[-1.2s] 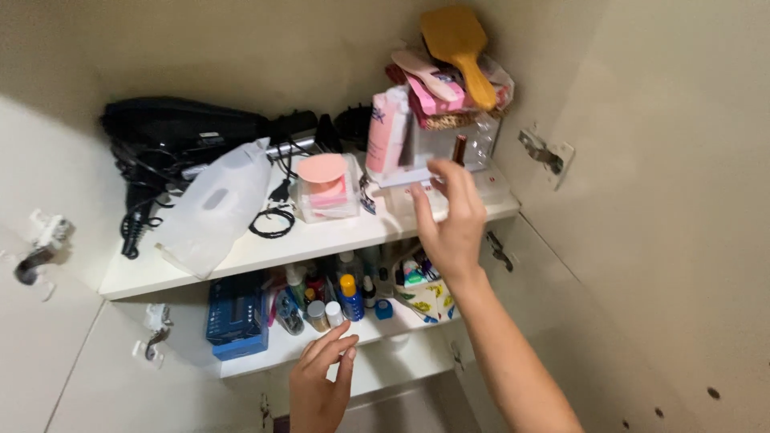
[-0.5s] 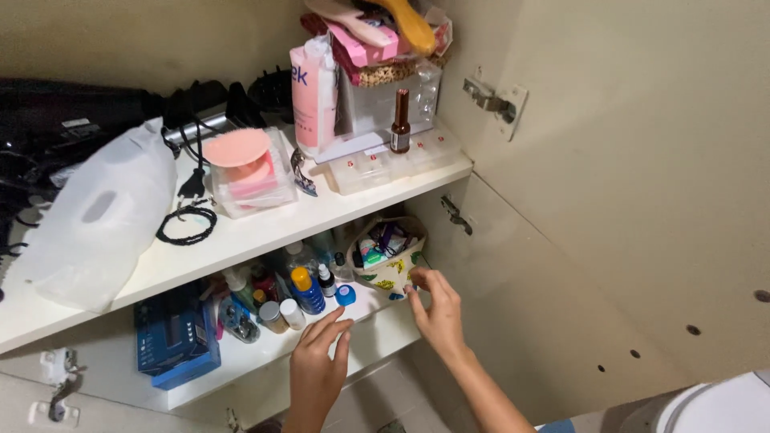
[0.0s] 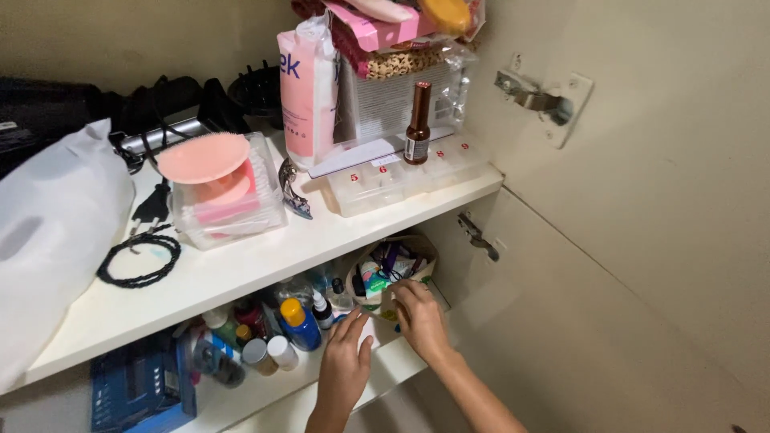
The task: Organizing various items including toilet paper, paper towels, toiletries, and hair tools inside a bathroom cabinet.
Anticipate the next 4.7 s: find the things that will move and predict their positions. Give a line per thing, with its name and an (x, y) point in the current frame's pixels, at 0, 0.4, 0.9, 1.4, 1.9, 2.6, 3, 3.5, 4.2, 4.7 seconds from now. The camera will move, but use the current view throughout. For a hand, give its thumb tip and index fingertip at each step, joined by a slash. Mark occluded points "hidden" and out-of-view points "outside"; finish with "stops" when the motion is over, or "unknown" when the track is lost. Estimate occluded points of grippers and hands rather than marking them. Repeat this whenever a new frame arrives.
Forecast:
small jar with silver lid: (259, 356) (259, 356) (259, 356) (259, 356) (259, 356) (259, 356) (259, 356) (261, 360) (247, 367) (273, 361)
left hand: (369, 337)/(365, 313) (388, 313)/(380, 283) (370, 345)/(365, 329) (344, 376)/(343, 356) (336, 383)/(336, 364) (305, 382)/(304, 369) (247, 415)/(243, 402) (269, 387)/(240, 369) (260, 376)/(230, 370) (274, 390)/(263, 385)
right hand: (397, 305)/(392, 289) (394, 291)/(390, 274) (356, 289)/(350, 272) (335, 282)/(328, 270) (334, 278)/(334, 267) (323, 341)/(319, 327) (293, 383)/(287, 367) (277, 382)/(286, 362) (275, 379)/(282, 361) (297, 383)/(297, 376)

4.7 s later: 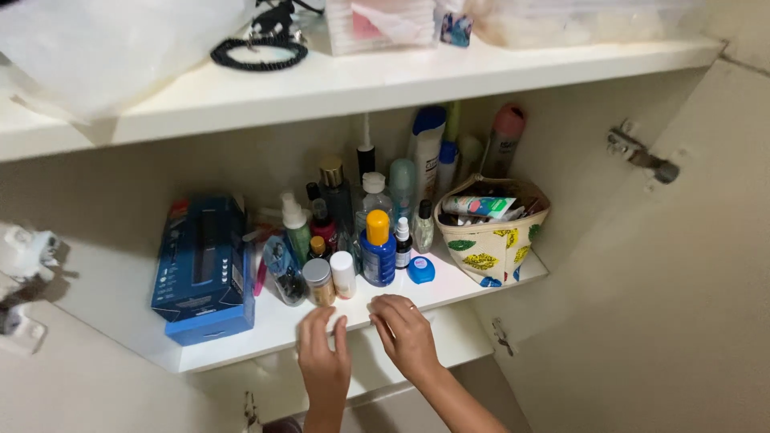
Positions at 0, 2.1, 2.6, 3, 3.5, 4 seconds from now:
right hand: (373, 317)/(374, 307) (474, 252)/(476, 235) (474, 186)/(474, 179) (480, 183)/(472, 177) (497, 151)/(483, 150) (548, 158)/(534, 152)

